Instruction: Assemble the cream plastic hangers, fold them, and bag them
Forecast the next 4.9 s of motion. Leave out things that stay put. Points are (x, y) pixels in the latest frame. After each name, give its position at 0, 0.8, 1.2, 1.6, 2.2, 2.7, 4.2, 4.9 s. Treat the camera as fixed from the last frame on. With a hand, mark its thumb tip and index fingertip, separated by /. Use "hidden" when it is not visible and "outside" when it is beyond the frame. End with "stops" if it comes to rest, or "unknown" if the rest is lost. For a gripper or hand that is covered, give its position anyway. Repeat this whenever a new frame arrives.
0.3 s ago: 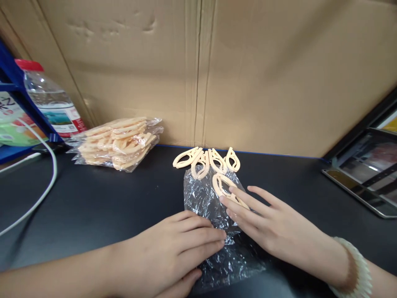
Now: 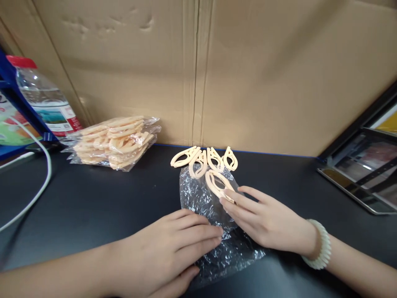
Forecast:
clear plastic bag: (217, 223) (215, 222) (215, 223) (214, 223) (214, 223) (221, 227) (226, 226) (224, 226)
cream folding plastic hanger: (221, 187) (219, 186) (229, 200) (226, 199) (223, 199) (232, 213) (235, 194) (235, 194)
cream folding plastic hanger: (230, 160) (230, 160) (230, 160) (230, 160) (230, 160) (230, 160) (230, 160) (242, 164)
left hand: (197, 268)/(227, 244) (195, 267)/(229, 244) (196, 265)/(227, 243) (195, 263)/(230, 242) (195, 264)/(231, 242) (195, 264)/(232, 241) (189, 265)/(227, 238) (188, 271)/(223, 252)
right hand: (236, 221)/(225, 210) (237, 213)/(223, 201) (250, 239)/(224, 227) (247, 224)/(223, 205) (246, 214)/(226, 199) (233, 240)/(233, 214) (258, 200)/(246, 203) (251, 167)/(238, 164)

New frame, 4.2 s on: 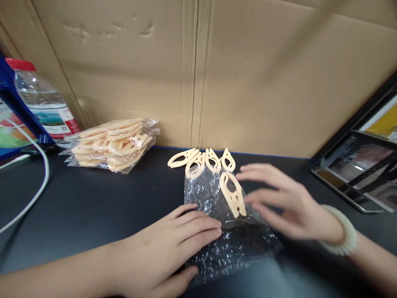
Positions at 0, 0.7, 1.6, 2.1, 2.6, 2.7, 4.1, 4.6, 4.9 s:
clear plastic bag: (225, 225) (223, 226) (223, 226) (224, 225) (225, 225) (224, 226) (214, 216) (235, 241) (229, 238)
cream folding plastic hanger: (233, 195) (233, 195) (233, 195) (233, 195) (233, 195) (233, 195) (227, 194) (250, 216) (246, 207)
cream folding plastic hanger: (228, 161) (240, 166) (274, 200) (283, 200) (261, 257) (242, 245) (192, 199) (211, 224) (204, 212)
left hand: (189, 264)/(226, 237) (188, 271)/(222, 251) (190, 263)/(222, 254) (190, 267)/(225, 244) (192, 258)/(229, 236) (193, 258)/(230, 238) (188, 256)/(220, 226) outside/(220, 296) outside/(219, 296)
right hand: (255, 200)/(243, 203) (248, 168)/(236, 166) (292, 202)/(284, 192) (309, 214)/(297, 200) (295, 281)/(278, 251) (271, 276)/(256, 247) (210, 273)/(187, 235) outside/(209, 263) (230, 296)/(203, 244)

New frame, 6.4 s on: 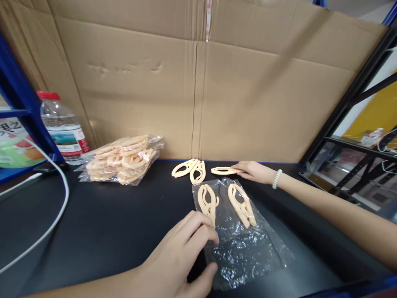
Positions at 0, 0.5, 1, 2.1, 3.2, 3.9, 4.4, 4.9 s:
cream folding plastic hanger: (226, 171) (229, 188) (238, 228) (225, 198) stops
cream folding plastic hanger: (198, 172) (198, 172) (198, 172) (198, 172) (202, 173) (222, 162) (310, 256) (262, 240)
left hand: (207, 263)/(222, 250) (216, 280)/(233, 246) (214, 280)/(237, 227) (213, 281)/(234, 248) (220, 286)/(235, 241) (216, 285)/(239, 244) (215, 279)/(236, 234) (213, 275)/(235, 230)

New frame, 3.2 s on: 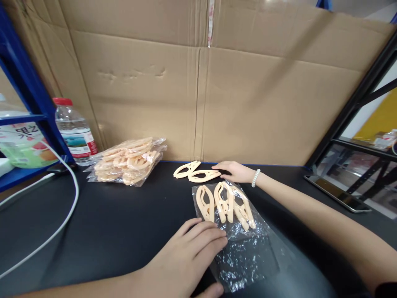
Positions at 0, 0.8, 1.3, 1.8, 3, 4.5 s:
cream folding plastic hanger: (204, 175) (223, 165) (310, 262) (262, 244) (241, 206) (241, 203)
left hand: (218, 289)/(234, 244) (215, 287)/(238, 247) (213, 281)/(235, 237) (212, 277)/(234, 233) (205, 276)/(233, 237) (208, 275)/(238, 234)
right hand: (220, 175)/(210, 169) (236, 165)/(234, 162) (356, 273)/(340, 251) outside/(279, 275) (265, 231)/(249, 220) (230, 230)/(211, 214)

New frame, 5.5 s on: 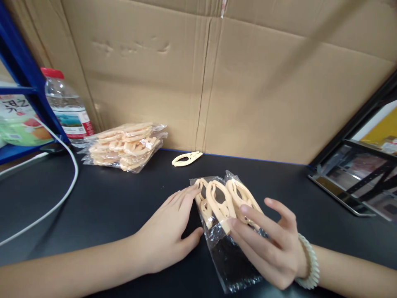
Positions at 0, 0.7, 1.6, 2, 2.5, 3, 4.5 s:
clear plastic bag: (231, 228) (230, 226) (241, 228) (243, 229) (244, 228) (243, 223) (228, 209)
cream folding plastic hanger: (203, 201) (206, 202) (213, 195) (213, 195) (213, 195) (213, 195) (210, 199)
cream folding plastic hanger: (221, 205) (213, 197) (219, 195) (219, 195) (219, 195) (219, 195) (217, 198)
cream folding plastic hanger: (187, 158) (187, 158) (186, 159) (190, 158) (271, 155) hidden hidden
left hand: (198, 226)/(206, 189) (198, 227)/(207, 192) (198, 221)/(212, 189) (197, 241)/(227, 232) (213, 283)/(237, 246) (209, 262)/(235, 221) (204, 232)/(208, 245)
right hand: (242, 237)/(234, 241) (232, 217)/(221, 214) (205, 163)/(193, 151) (201, 161)/(195, 160) (277, 157)/(269, 152) unknown

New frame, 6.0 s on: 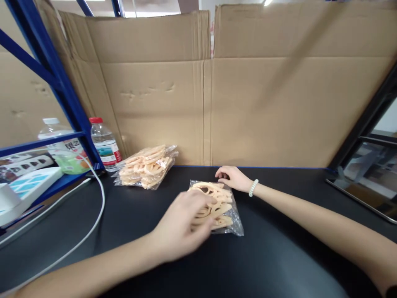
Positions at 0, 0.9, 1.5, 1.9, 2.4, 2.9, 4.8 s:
clear plastic bag: (214, 207) (215, 206) (219, 198) (221, 192) (223, 193) (188, 160) (150, 149)
left hand: (208, 217)/(216, 202) (230, 183)/(230, 182) (219, 171)/(220, 173) (217, 180)/(218, 179) (219, 184)/(219, 182) (176, 155)/(178, 152) (129, 143)/(123, 140)
right hand: (222, 180)/(219, 180) (243, 238)/(241, 220) (243, 181)/(245, 184) (235, 166)/(232, 168) (237, 182)/(238, 170) (196, 157)/(207, 142) unknown

